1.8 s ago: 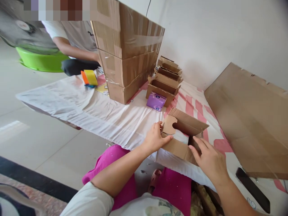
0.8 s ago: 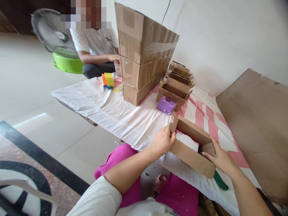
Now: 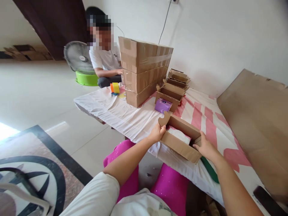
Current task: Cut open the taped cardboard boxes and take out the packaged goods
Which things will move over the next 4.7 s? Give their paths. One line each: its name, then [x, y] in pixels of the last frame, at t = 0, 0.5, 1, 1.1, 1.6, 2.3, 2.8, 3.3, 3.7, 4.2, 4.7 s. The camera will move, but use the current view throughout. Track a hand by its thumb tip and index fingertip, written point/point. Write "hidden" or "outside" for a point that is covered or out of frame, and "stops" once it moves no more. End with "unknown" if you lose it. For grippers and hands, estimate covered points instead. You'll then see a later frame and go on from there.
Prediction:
small cardboard box with notched flaps: [181, 138] [181, 138] [183, 140] [183, 140] [180, 140] [183, 146] [182, 139] [181, 139] [179, 136] [179, 138] [182, 143]
pink wet wipes pack: [179, 134] [179, 135] [179, 137] [180, 138] [175, 134] [177, 134] [178, 135] [176, 134] [174, 132] [178, 139] [178, 141]
left hand: [165, 126]/[166, 120] [165, 125]/[166, 124] [167, 130]/[161, 130] [168, 131]/[161, 131] [163, 128]/[161, 130] [173, 152]/[168, 153] [169, 132]/[165, 124] [165, 129]/[162, 131] [165, 134]/[160, 137] [167, 141]/[162, 143] [167, 135]/[163, 138]
right hand: [194, 143]/[200, 131] [196, 143]/[201, 131] [197, 145]/[203, 134] [197, 145]/[203, 134] [196, 143]/[201, 132] [205, 152]/[214, 141] [199, 144]/[206, 134] [196, 143]/[203, 133] [194, 135]/[197, 132] [180, 148]/[182, 139] [180, 149]/[186, 144]

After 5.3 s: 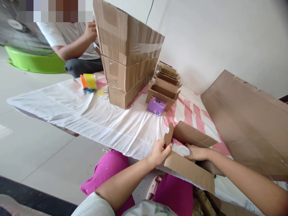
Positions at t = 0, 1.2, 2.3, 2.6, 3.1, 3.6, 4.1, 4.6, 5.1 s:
small cardboard box with notched flaps: [191, 156] [171, 128] [166, 121] [166, 123] [166, 128] [166, 127] [168, 126] [168, 125] [169, 124]
pink wet wipes pack: [181, 149] [283, 142] [187, 164] stops
left hand: [171, 144]/[166, 148] [148, 123]/[148, 121] [144, 122]/[143, 120] [147, 124]/[145, 123] [147, 125]/[148, 118] [152, 126]/[151, 126] [154, 126]/[151, 131] stops
right hand: [182, 160]/[183, 152] [250, 155]/[273, 146] [185, 172]/[188, 154] [186, 150]/[190, 138] [182, 130]/[181, 127] [183, 131]/[181, 127] [166, 137]/[162, 133] [169, 128]/[166, 126] [165, 130]/[167, 119]

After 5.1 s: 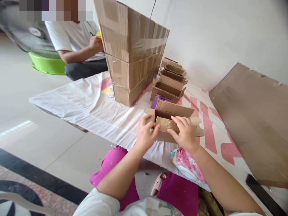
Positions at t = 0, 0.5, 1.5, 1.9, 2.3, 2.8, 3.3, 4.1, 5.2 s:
small cardboard box with notched flaps: [173, 122] [174, 122] [172, 124] [174, 123] [174, 124] [175, 124] [175, 123] [175, 131] [177, 134]
left hand: [158, 125]/[155, 129] [159, 126]/[156, 130] [158, 124]/[156, 128] [157, 123]/[155, 127] [157, 123]/[156, 127] [158, 123]/[155, 127] [157, 123]/[156, 128] [153, 131]/[156, 133] [160, 124]/[160, 115]
right hand: [168, 128]/[170, 117] [167, 125]/[165, 118] [190, 125]/[187, 121] [198, 130]/[193, 126] [202, 131]/[198, 129] [201, 132]/[203, 131] [171, 142]/[165, 141] [191, 133]/[190, 133] [192, 136]/[192, 135]

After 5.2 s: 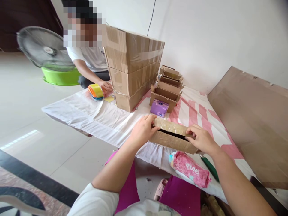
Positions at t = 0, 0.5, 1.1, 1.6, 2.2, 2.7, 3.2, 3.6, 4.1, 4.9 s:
small cardboard box with notched flaps: [173, 135] [173, 134] [173, 134] [173, 134] [173, 136] [174, 127] [176, 127] [174, 127] [176, 129] [176, 134]
left hand: [157, 127]/[157, 118] [152, 124]/[155, 123] [153, 123]/[156, 125] [152, 123]/[155, 126] [153, 125]/[157, 127] [151, 122]/[154, 125] [154, 123]/[156, 126] [152, 123]/[154, 126] [156, 125]/[158, 128] [157, 126]/[159, 130]
right hand: [188, 137]/[188, 135] [171, 122]/[166, 119] [162, 120]/[161, 119] [162, 119]/[162, 120] [169, 123]/[168, 125] [192, 125]/[191, 125] [195, 120]/[192, 120] [186, 119]/[183, 117] [170, 120]/[167, 118] [168, 120]/[170, 123]

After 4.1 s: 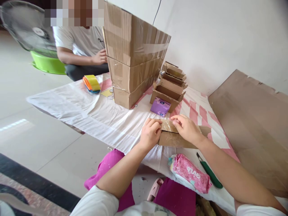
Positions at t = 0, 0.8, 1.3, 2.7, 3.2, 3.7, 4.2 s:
small cardboard box with notched flaps: [179, 133] [180, 138] [181, 142] [177, 126] [176, 124] [178, 124] [172, 125]
left hand: [158, 127]/[160, 131] [159, 128]/[162, 133] [160, 129]/[163, 134] [152, 123]/[154, 126] [164, 127]/[161, 123] [166, 131]/[171, 134] [157, 128]/[162, 129]
right hand: [174, 122]/[170, 120] [172, 122]/[173, 126] [176, 130]/[177, 134] [212, 129]/[214, 127] [200, 127]/[198, 125] [208, 130]/[201, 127] [186, 131]/[187, 129]

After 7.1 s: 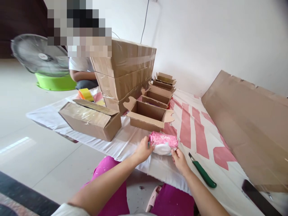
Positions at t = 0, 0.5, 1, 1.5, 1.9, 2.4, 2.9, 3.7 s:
small cardboard box with notched flaps: [148, 116] [148, 116] [151, 110] [152, 103] stops
pink wet wipes pack: [163, 143] [142, 131] [146, 125] [149, 116] [149, 113] stops
small taped cardboard box: [91, 119] [91, 119] [91, 119] [91, 119] [91, 119] [91, 119] [94, 121] [175, 152]
left hand: [152, 146]/[150, 142] [143, 140]/[130, 126] [145, 133]/[138, 118] [149, 123]/[142, 110] [149, 121]/[141, 109] [148, 139]/[147, 129] [60, 109]/[67, 115] [156, 157]/[153, 142]
right hand: [171, 149]/[170, 150] [151, 145]/[151, 137] [151, 145]/[150, 141] [150, 145]/[149, 143] [150, 145]/[149, 144] [151, 145]/[150, 144] [149, 145]/[149, 143] [192, 170]/[190, 175]

